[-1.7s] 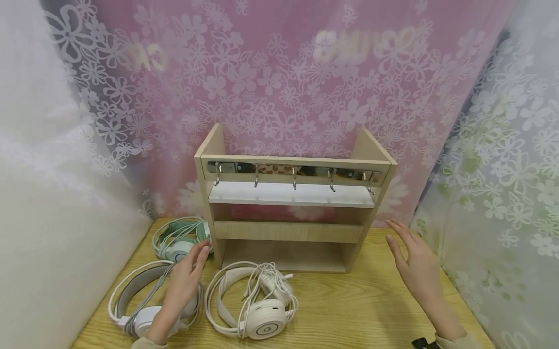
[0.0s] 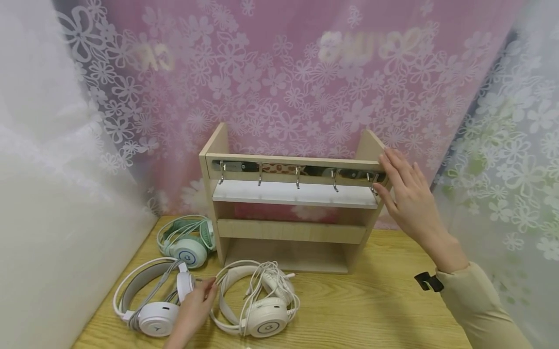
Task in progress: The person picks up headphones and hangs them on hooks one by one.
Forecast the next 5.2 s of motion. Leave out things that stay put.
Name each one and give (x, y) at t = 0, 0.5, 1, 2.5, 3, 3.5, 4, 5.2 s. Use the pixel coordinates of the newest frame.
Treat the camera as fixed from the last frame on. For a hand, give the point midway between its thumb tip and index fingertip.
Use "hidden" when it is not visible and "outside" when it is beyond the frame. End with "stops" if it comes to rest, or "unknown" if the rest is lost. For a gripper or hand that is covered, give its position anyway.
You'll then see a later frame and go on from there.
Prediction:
cream headphones with wrapped cord: (256, 299) (256, 298) (259, 297) (265, 292) (267, 289) stops
left hand: (223, 280) (228, 280) (223, 274) (231, 273) (234, 272) (234, 270) (235, 273) (242, 273)

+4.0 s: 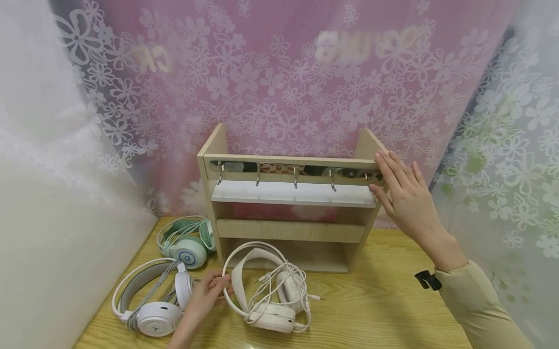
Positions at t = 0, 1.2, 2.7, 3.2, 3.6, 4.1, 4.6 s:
cream headphones with wrapped cord: (266, 289) (269, 288) (277, 289) (278, 289) (279, 292) (279, 293) (281, 280)
left hand: (234, 273) (241, 273) (257, 254) (259, 253) (263, 256) (263, 255) (262, 240)

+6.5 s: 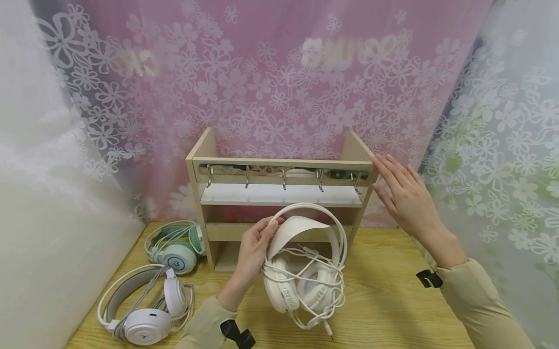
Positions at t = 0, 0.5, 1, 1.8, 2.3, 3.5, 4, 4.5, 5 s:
cream headphones with wrapped cord: (305, 265) (317, 261) (326, 258) (341, 254) (347, 246) (350, 238) stops
left hand: (287, 220) (301, 215) (312, 212) (328, 210) (337, 202) (338, 206) (339, 207) (335, 206) (328, 209)

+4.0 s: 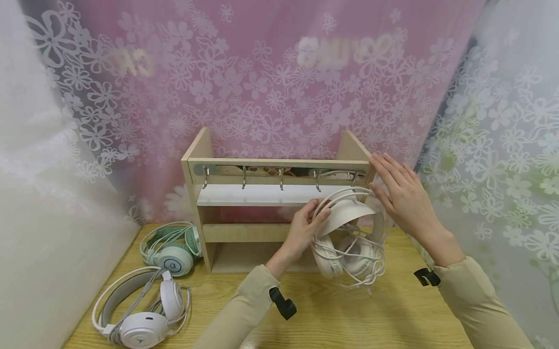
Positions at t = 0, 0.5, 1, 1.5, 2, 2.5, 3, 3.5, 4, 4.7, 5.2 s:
left hand: (336, 206) (332, 205) (326, 209) (318, 211) (304, 212) (288, 216) (272, 215) (254, 222) (226, 220) (186, 227) (152, 233)
right hand: (375, 173) (375, 173) (374, 173) (373, 172) (364, 171) (359, 172) (358, 173) unknown

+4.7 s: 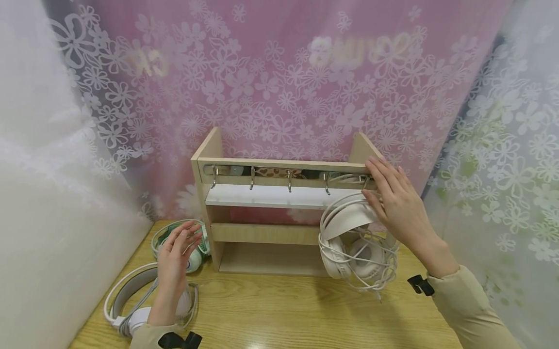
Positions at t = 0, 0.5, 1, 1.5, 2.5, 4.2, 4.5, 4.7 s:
left hand: (195, 225) (162, 230) (134, 245) (115, 266) unknown

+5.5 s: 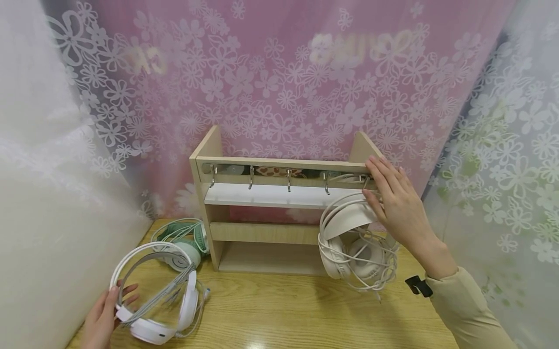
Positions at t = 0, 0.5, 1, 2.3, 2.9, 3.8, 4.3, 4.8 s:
white headphones with gray cord: (157, 294) (163, 293) (171, 293) (171, 284) (182, 276) (203, 266) (217, 263) (233, 258)
left hand: (130, 283) (138, 274) (147, 268) (142, 266) (155, 255) (176, 241) (192, 236) (206, 229)

